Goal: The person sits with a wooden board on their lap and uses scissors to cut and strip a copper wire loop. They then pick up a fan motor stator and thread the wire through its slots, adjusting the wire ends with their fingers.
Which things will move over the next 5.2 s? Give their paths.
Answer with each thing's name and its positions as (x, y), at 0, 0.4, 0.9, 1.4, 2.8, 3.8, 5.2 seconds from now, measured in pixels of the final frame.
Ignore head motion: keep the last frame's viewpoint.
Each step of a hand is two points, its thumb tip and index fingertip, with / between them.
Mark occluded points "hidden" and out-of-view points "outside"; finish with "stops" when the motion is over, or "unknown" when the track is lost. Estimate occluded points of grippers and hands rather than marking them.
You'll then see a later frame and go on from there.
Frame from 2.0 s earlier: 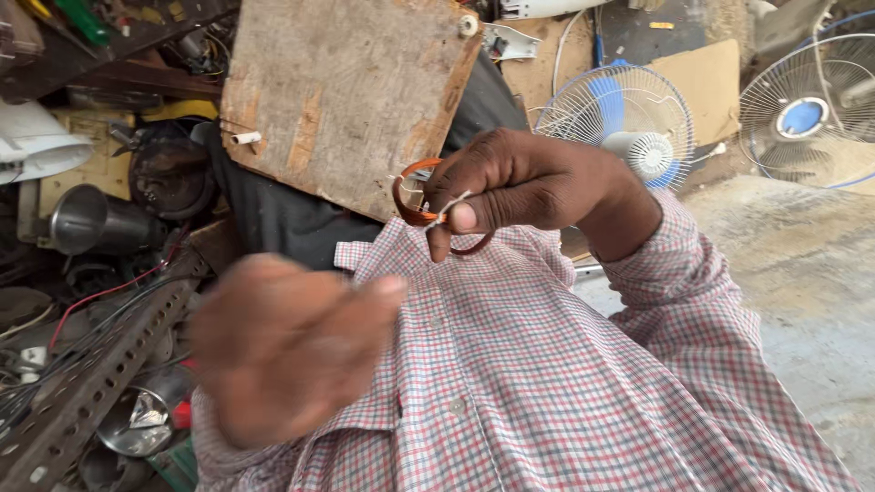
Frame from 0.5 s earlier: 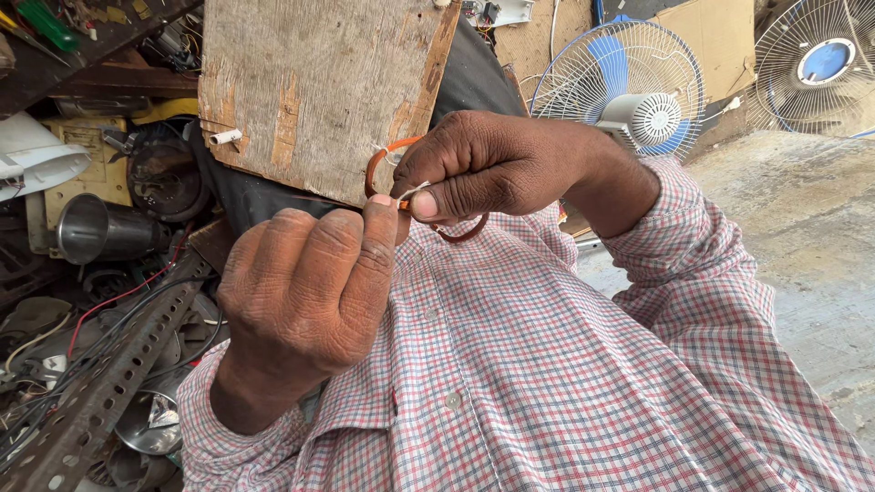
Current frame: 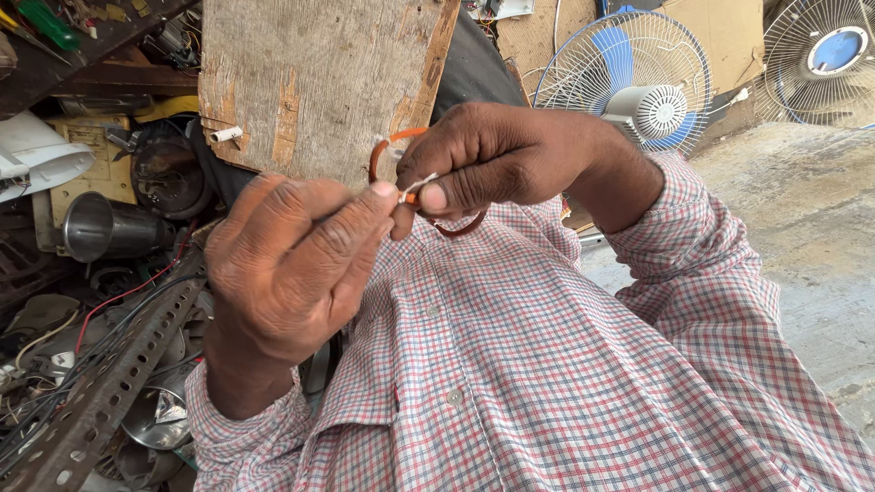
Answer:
copper wire coil: (410, 197) (407, 196) (410, 193) (417, 191) (409, 173) (402, 157) (379, 141)
left hand: (391, 214)/(384, 192) (387, 210)/(373, 191) (401, 200)/(385, 184) (395, 198)/(379, 179) (379, 188)/(340, 139) (329, 172)/(287, 127) (251, 154)/(223, 122)
right hand: (426, 205)/(400, 235) (429, 203)/(402, 232) (426, 204)/(394, 223) (436, 207)/(400, 226) (412, 195)/(412, 166) (454, 94)/(447, 86) outside

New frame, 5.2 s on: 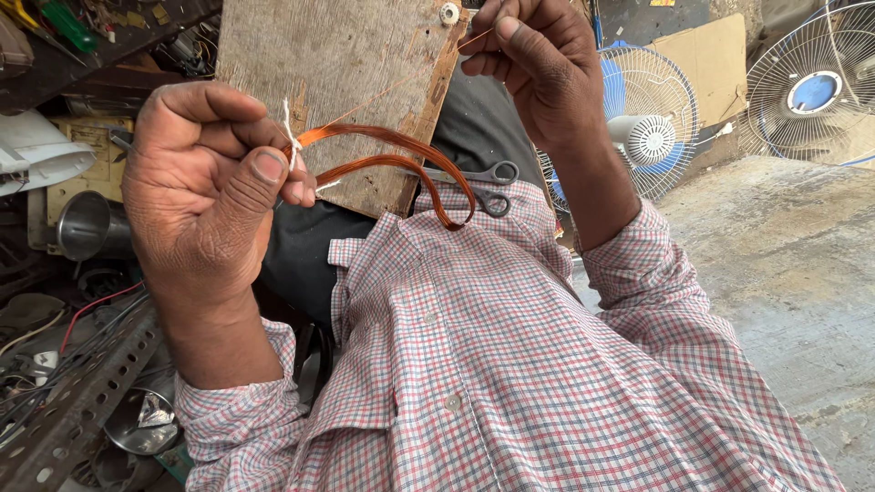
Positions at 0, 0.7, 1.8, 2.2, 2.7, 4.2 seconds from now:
copper wire coil: (390, 148) (351, 126) (385, 128) (422, 130) (478, 182) (448, 174)
left hand: (271, 150)/(246, 120) (188, 138)/(172, 121) (193, 148)/(193, 88) (277, 169)/(238, 104) (418, 179)/(402, 125) (411, 178)/(410, 161)
right hand: (517, 23)/(495, 20) (470, 164)/(456, 156) (592, 78)/(573, 109) (613, 81)/(592, 111) (539, 146)/(559, 103) (425, 181)/(416, 158)

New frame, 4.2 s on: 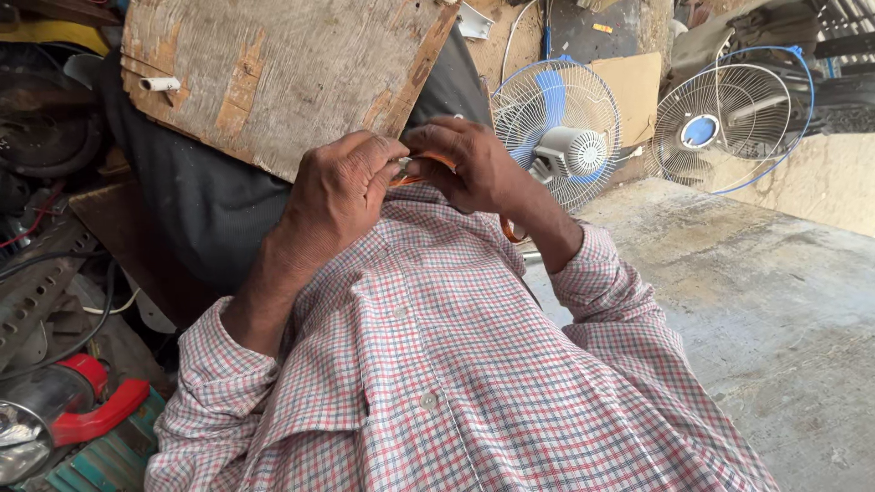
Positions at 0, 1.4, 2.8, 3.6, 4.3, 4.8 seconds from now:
copper wire coil: (437, 164) (448, 186) (483, 182) (495, 183) (548, 199) (552, 207)
left hand: (398, 163)/(400, 144) (401, 174)/(383, 121) (379, 168)/(376, 127) (420, 185)/(414, 128) (431, 193)/(430, 151) (368, 192)/(333, 124)
right hand: (410, 169)/(403, 142) (431, 102)/(436, 66) (386, 211)/(401, 177) (411, 198)/(410, 181) (428, 229)/(431, 219) (421, 226)/(451, 218)

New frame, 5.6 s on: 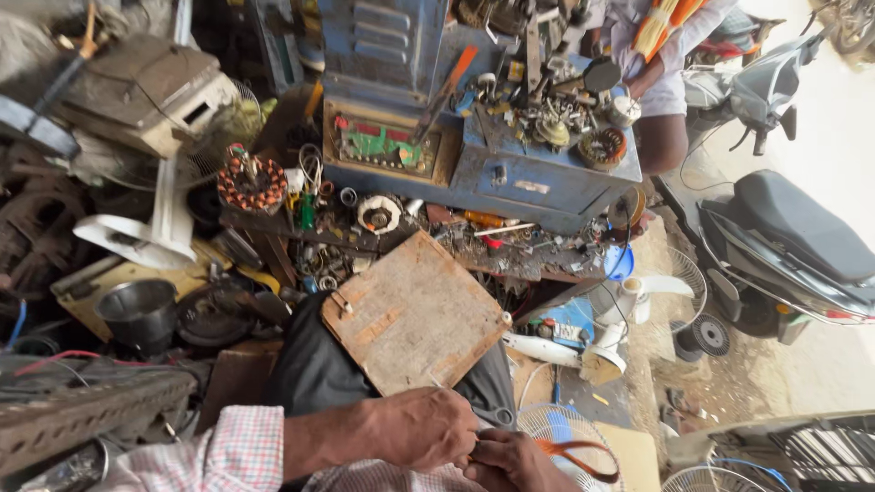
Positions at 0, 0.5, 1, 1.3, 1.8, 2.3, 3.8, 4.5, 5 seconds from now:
copper wire coil: (558, 448) (555, 449) (580, 457) (604, 472) (619, 462) (599, 383) (527, 364) (528, 382) (526, 369)
small fan motor stator: (603, 146) (603, 146) (603, 146) (603, 146) (642, 137) hidden (477, 373) (475, 386) (474, 382)
left hand: (467, 452)/(454, 444) (453, 452)/(442, 446) (437, 387)/(439, 353) (421, 362)/(423, 340) (654, 157)/(659, 104) (654, 121)/(667, 82) (439, 357)/(461, 346) (466, 381)/(470, 356) (468, 402)/(464, 337)
right hand: (466, 468)/(484, 468) (463, 470)/(467, 458) (499, 443)/(486, 424) (543, 414)/(539, 408) (572, 402)/(567, 398) (585, 379)/(582, 375) (496, 388)/(498, 374) (487, 405)/(497, 391) (494, 390)/(496, 376)

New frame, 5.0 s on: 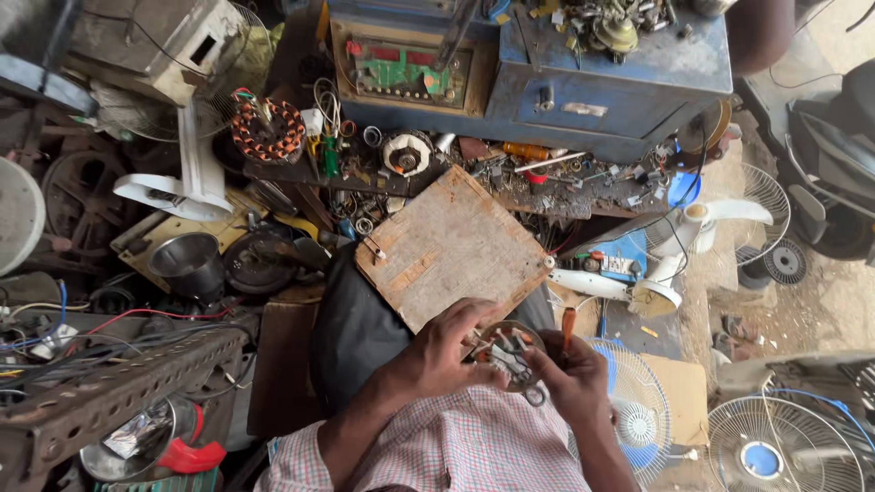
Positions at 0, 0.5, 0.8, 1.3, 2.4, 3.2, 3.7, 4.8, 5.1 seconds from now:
copper wire coil: (567, 332) (550, 363) (582, 323) (603, 338) (574, 340) (538, 316) (533, 308) (677, 390) (729, 420)
small fan motor stator: (507, 355) (509, 360) (484, 325) (493, 331) (509, 372) (485, 322) (502, 329) (507, 327) (512, 317)
left hand: (500, 381)/(495, 305) (515, 416)/(506, 313) (479, 345)/(468, 282) (514, 375)/(465, 271) (529, 412)/(503, 343) (506, 380)/(465, 288) (513, 414)/(500, 304) (492, 322)/(496, 298) (498, 315)/(497, 297)
right hand: (530, 355)/(533, 338) (536, 344)/(527, 335) (547, 341)/(541, 328) (562, 344)/(563, 333) (539, 358)/(535, 349) (504, 341)/(503, 328) (511, 341)/(505, 335) (564, 336)/(545, 339) (669, 385)/(640, 376)

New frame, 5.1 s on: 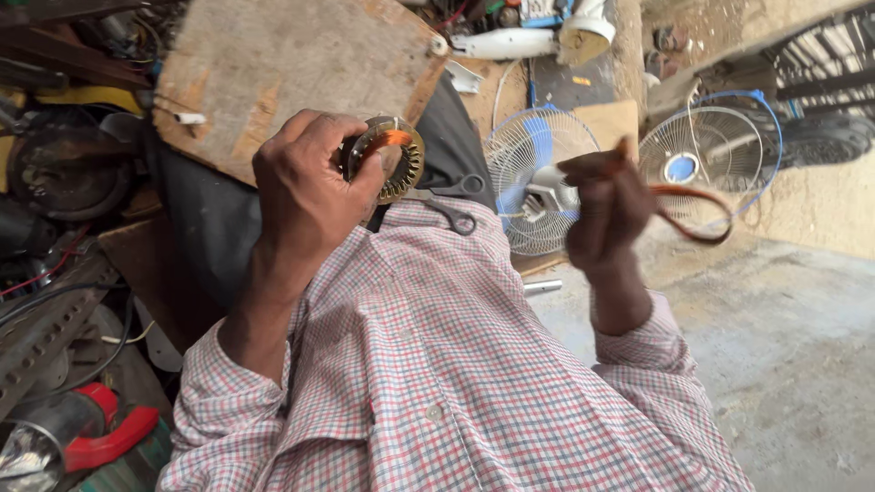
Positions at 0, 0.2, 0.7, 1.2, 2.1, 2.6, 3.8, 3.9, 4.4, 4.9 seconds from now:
copper wire coil: (670, 195) (579, 214) (548, 221) (558, 222) (597, 217) (592, 190) (529, 205) (528, 206) (552, 218) (530, 222)
small fan motor stator: (384, 159) (420, 164) (428, 161) (423, 165) (431, 170) (362, 182) (352, 221) stops
left hand: (373, 154)/(360, 130) (413, 157)/(401, 142) (431, 169)/(417, 143) (412, 135)/(405, 138) (432, 163)/(415, 125) (370, 204)/(330, 139) (365, 237)/(334, 175) (364, 222)/(348, 171) (303, 224)/(296, 198) (353, 254)/(352, 237)
right hand: (601, 176)/(566, 169) (506, 208)/(502, 201) (462, 221)/(464, 214) (468, 221)/(471, 218) (530, 200)/(523, 188) (555, 184)/(546, 163) (422, 212)/(430, 196) (418, 218)/(430, 203) (469, 192)/(467, 189) (461, 191)/(452, 194)

